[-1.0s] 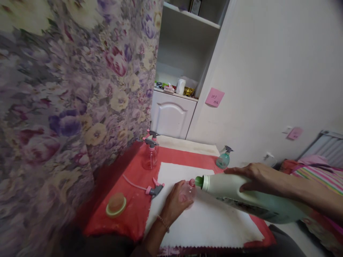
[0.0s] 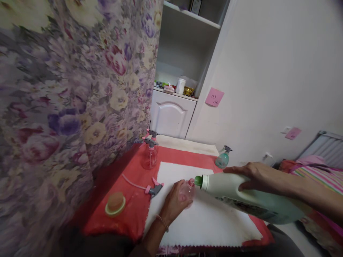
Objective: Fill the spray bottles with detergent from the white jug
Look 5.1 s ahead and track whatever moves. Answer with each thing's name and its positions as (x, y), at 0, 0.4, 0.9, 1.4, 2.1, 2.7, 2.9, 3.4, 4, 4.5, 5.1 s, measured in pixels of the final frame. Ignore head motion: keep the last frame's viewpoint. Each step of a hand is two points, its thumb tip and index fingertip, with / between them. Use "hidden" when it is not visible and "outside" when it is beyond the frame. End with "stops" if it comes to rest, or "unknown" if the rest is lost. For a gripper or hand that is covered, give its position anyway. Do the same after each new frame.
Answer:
white detergent jug: (254, 197) (254, 197) (254, 198) (254, 198) (254, 198) (254, 199) (253, 199) (253, 199) (253, 199) (250, 206) (234, 194)

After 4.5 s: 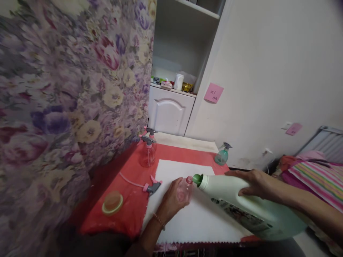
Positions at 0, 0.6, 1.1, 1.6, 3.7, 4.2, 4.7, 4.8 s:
white detergent jug: (249, 203) (232, 192) (199, 159) stops
clear pink spray bottle: (184, 190) (184, 191) (185, 192) (187, 194) (205, 209) stops
grey and pink spray head: (153, 187) (153, 187) (153, 187) (153, 187) (177, 171) (210, 157) (213, 169) (213, 174)
left hand: (186, 202)/(183, 179) (182, 204)/(182, 178) (183, 207)/(181, 180) (189, 204)/(185, 181) (181, 179)/(179, 172) (229, 170)/(216, 159) (228, 179)/(218, 171) (226, 184)/(218, 176)
right hand: (241, 192)/(226, 176) (236, 178)/(230, 164) (204, 161)/(211, 151) (217, 185)/(215, 177) (208, 223)/(206, 194) stops

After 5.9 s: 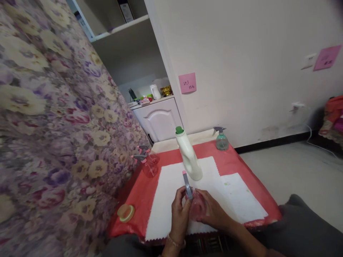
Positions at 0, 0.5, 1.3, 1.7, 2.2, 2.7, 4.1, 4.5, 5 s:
left hand: (191, 196)/(190, 189) (190, 197)/(188, 191) (186, 189)/(188, 189) (189, 189)/(189, 189) stops
right hand: (197, 221)/(196, 191) (191, 196)/(188, 191) (194, 197)/(189, 193) (194, 197)/(190, 193) (192, 197)/(189, 192) (189, 194)/(192, 193) (189, 197)/(187, 192) stops

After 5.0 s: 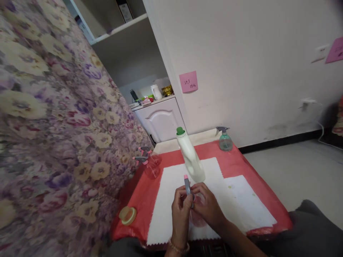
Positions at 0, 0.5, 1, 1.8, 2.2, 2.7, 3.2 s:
clear pink spray bottle: (198, 214) (197, 214) (198, 214) (198, 214) (195, 208) (199, 208) (208, 199)
grey and pink spray head: (188, 187) (187, 188) (188, 187) (188, 188) (188, 189) (191, 187) (198, 180)
left hand: (191, 194)/(192, 195) (191, 195)/(192, 195) (190, 195)/(192, 194) (190, 194)/(191, 193) (186, 199)/(189, 194) (190, 204)/(191, 197) (200, 211)/(199, 205)
right hand: (191, 201)/(191, 197) (191, 202)/(189, 195) (192, 202)/(189, 197) (193, 202)/(190, 196) (194, 214)/(191, 192) (198, 211)/(193, 190) (214, 192)/(207, 183)

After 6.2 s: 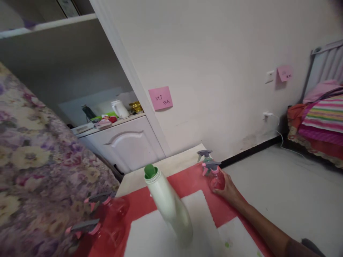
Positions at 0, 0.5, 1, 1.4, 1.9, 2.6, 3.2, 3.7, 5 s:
left hand: (135, 200)/(133, 195) (135, 216)/(133, 209) unknown
right hand: (215, 188)/(219, 169) (227, 187)/(230, 185) outside outside outside outside outside outside outside

